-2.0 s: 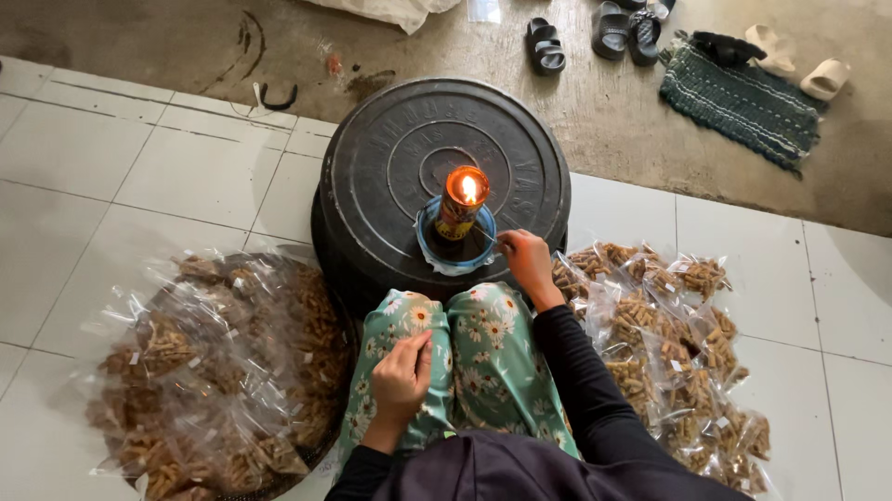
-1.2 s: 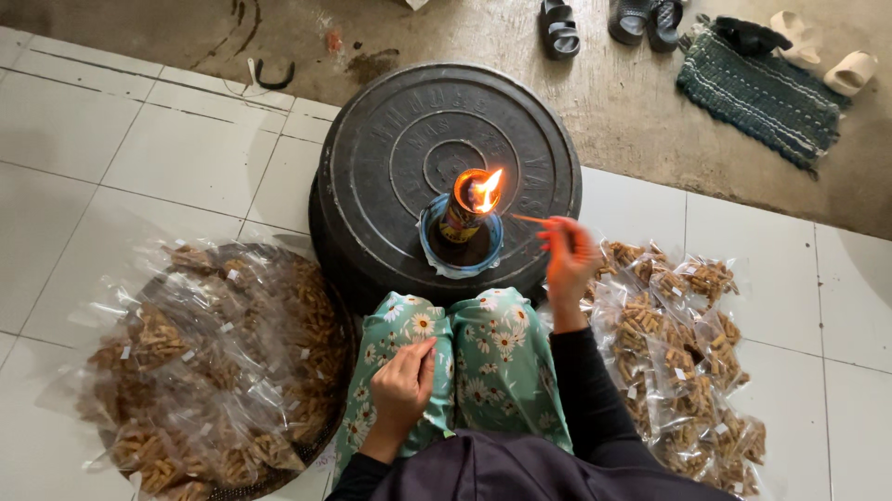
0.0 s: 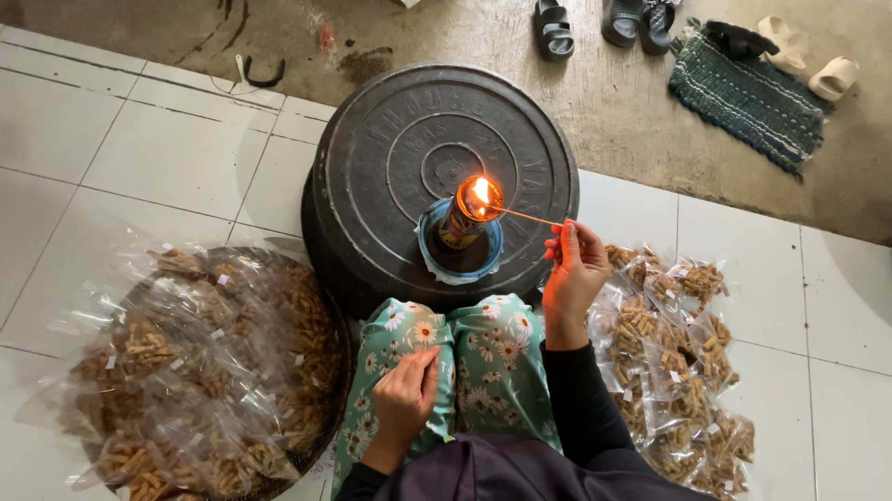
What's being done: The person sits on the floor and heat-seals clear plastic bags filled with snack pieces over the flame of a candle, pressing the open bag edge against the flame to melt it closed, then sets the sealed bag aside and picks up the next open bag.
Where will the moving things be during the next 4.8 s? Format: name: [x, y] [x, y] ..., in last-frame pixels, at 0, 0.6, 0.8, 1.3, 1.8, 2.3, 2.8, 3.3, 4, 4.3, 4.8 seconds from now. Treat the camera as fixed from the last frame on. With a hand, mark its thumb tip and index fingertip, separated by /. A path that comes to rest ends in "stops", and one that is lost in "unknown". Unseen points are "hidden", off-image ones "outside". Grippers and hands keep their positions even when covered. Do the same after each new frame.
thin wooden stick: [525, 216] [528, 217] [522, 215] [517, 215] [511, 212] [517, 213] [520, 206] [524, 210] [522, 195] [508, 192] [509, 198]
right hand: [571, 228]/[568, 221] [568, 231]/[569, 223] [560, 230]/[563, 222] [555, 235]/[555, 228] [550, 233]/[549, 226] [555, 231]/[552, 225] [560, 226]/[557, 220] [566, 225]/[564, 220] [566, 188]/[563, 183] [545, 184]/[544, 177] [546, 196]/[544, 189]

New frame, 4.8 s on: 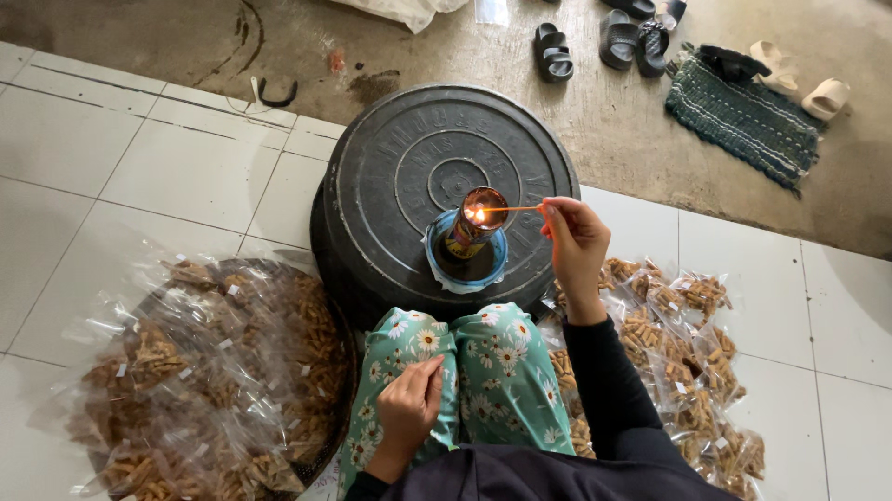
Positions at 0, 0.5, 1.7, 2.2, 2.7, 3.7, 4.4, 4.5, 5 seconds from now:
thin wooden stick: [513, 209] [522, 211] [524, 218] [524, 216] [523, 215] [488, 272] stops
clear plastic snack bag: hidden hidden hidden hidden hidden hidden [291, 320] [285, 336] [396, 388]
left hand: [440, 368]/[439, 357] [439, 368]/[439, 358] [439, 367]/[439, 357] [440, 366]/[439, 356] [439, 366]/[439, 356] [250, 389]/[231, 396] [303, 317]/[282, 314] [295, 323]/[270, 317] [368, 385]/[374, 373]
right hand: [550, 206]/[548, 200] [561, 212]/[559, 205] [563, 213]/[561, 208] [563, 210]/[559, 205] [562, 211]/[559, 206] [547, 265]/[561, 246] [596, 372]/[593, 364] [596, 365]/[598, 354] [438, 364]/[437, 319]

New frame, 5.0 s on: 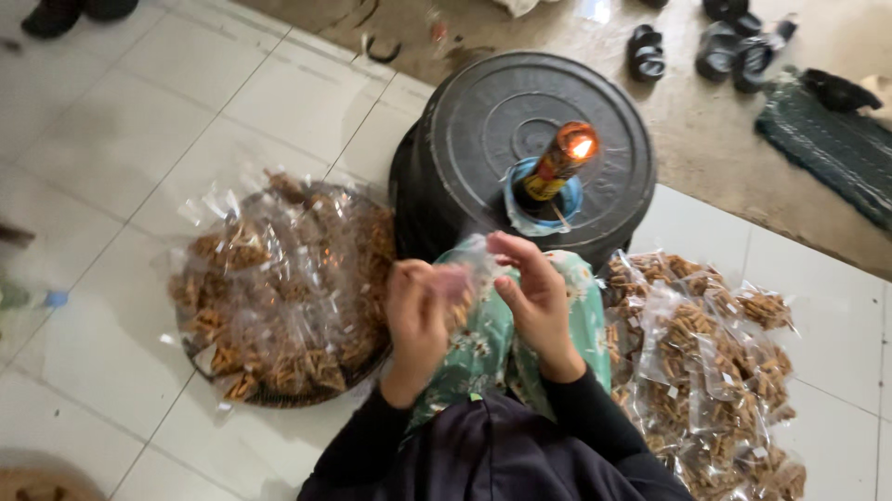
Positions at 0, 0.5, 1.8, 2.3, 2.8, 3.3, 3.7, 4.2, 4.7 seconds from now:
clear plastic snack bag: [460, 289] [523, 332] [517, 356] [517, 359] [510, 368] [512, 360] [517, 329] [544, 254] [546, 245]
left hand: [436, 282]/[444, 271] [492, 295]/[492, 276] [523, 330]/[516, 323] [517, 339]/[514, 331] [504, 353]/[492, 346] [495, 321]/[500, 308] [522, 284]/[519, 281] [538, 204]/[537, 210] [530, 197]/[532, 205]
right hand: [502, 277]/[509, 237] [575, 311]/[577, 303] [531, 333]/[535, 320] [529, 340]/[533, 339] [539, 358]/[546, 353] [549, 334]/[559, 335] [542, 299]/[535, 296] [561, 211]/[554, 213] [560, 199]/[555, 203]

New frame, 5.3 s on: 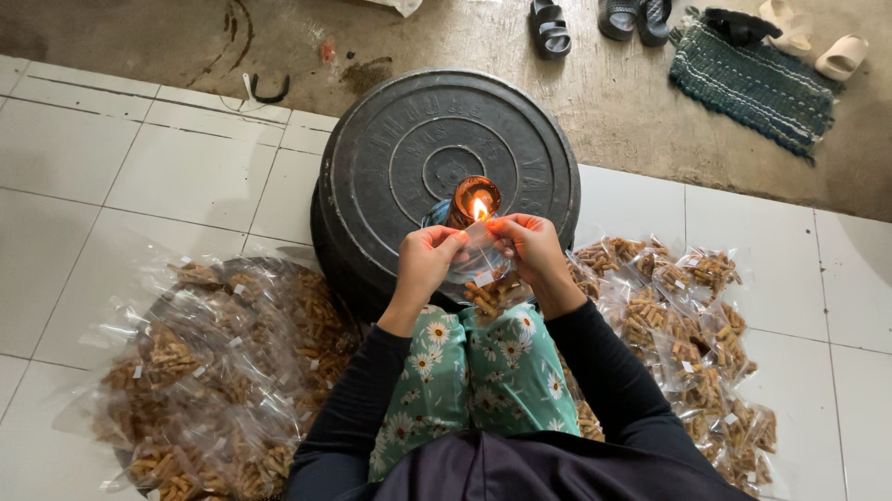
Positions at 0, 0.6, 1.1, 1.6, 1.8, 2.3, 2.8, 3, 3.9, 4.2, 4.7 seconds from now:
clear plastic snack bag: [491, 276] [493, 273] [497, 266] [502, 259] [503, 257] [508, 253] [515, 249] [519, 248] [530, 244] stops
left hand: [460, 233]/[465, 238] [459, 233]/[463, 241] [462, 232]/[463, 238] [465, 234]/[464, 238] [465, 233]/[463, 238] [463, 233]/[463, 238] [464, 231]/[467, 236] [464, 229]/[470, 234] [474, 228]/[477, 231] [481, 228]/[483, 231] [485, 229]/[487, 233]
right hand: [496, 222]/[492, 226] [501, 218]/[499, 224] [507, 212]/[507, 219] [517, 207]/[517, 213] [522, 204]/[519, 210] [532, 202]/[526, 204] [540, 198]/[535, 200] [544, 196]/[539, 199] [555, 195]/[552, 198] [561, 195]/[558, 198] [567, 194]/[564, 197]

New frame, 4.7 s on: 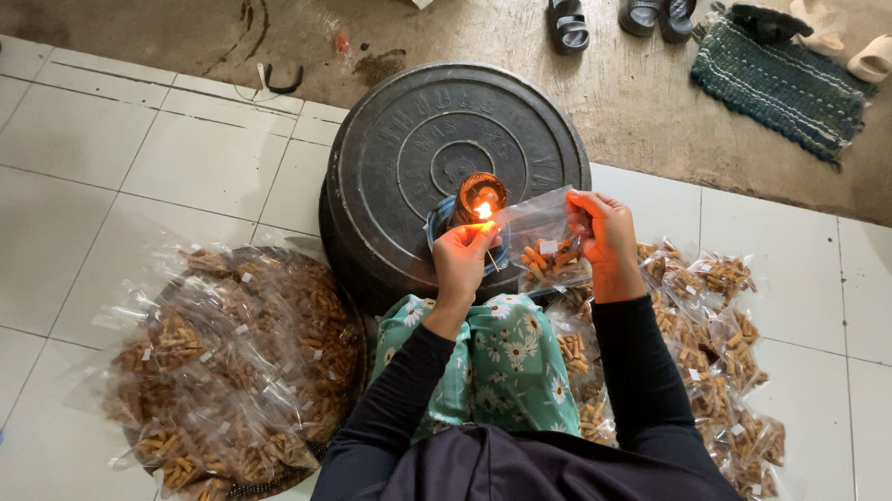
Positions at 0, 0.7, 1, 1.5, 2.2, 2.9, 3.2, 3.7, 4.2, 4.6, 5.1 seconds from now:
clear plastic snack bag: [544, 244] [521, 248] [509, 249] [492, 261] [524, 241] [548, 296] [520, 350] [518, 434] hidden hidden hidden
left hand: [491, 226]/[493, 231] [463, 238]/[467, 240] [452, 245]/[458, 247] [434, 259]/[439, 263] [468, 221]/[474, 225] [494, 278]/[495, 262] [502, 333]/[507, 315] [500, 417]/[506, 404] [292, 369]/[280, 365] [300, 356]/[252, 369] [309, 379]/[296, 375]
right hand: [576, 193]/[574, 197] [544, 193]/[544, 201] [531, 195]/[531, 202] [513, 208]/[509, 209] [546, 182]/[544, 188] [587, 247]/[582, 249] [551, 334]/[556, 298] [556, 409]/[540, 393] unknown

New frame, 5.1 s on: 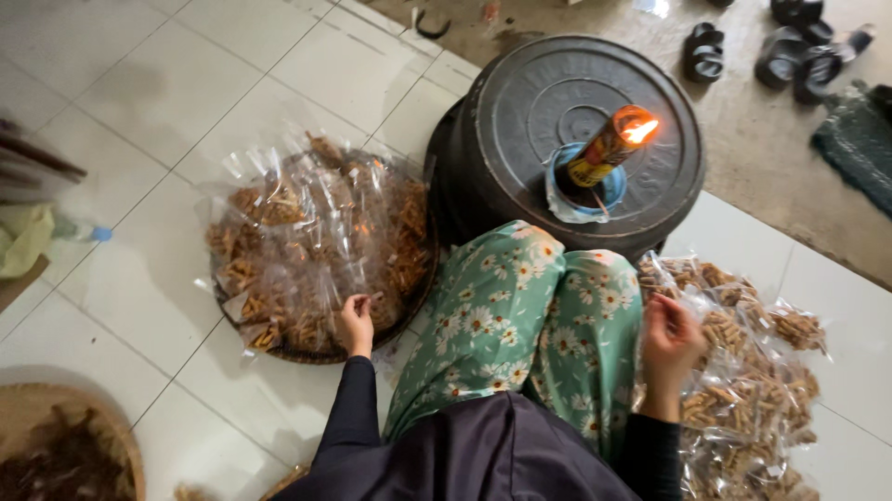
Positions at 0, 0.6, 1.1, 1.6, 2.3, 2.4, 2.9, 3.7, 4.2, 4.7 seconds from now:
clear plastic snack bag: [365, 299] [536, 303] [568, 293] [557, 317] [560, 318] [557, 317] [557, 316] [550, 320] [575, 304] [568, 311]
left hand: [371, 284]/[361, 278] [502, 276]/[505, 257] [544, 263]/[542, 260] [544, 263]/[542, 237] [551, 272]/[562, 252] [551, 277]/[559, 252] [554, 283]/[547, 271] [556, 289]/[554, 283] [526, 251]/[522, 239] [573, 281]/[567, 278]
right hand: [660, 305]/[663, 299] [567, 287]/[568, 258] [639, 278]/[631, 282] [615, 266]/[618, 266] [609, 289]/[614, 276] [607, 292]/[607, 277] [597, 297]/[602, 288] [569, 290]/[577, 289] [605, 286]/[618, 286] [588, 286]/[590, 281]

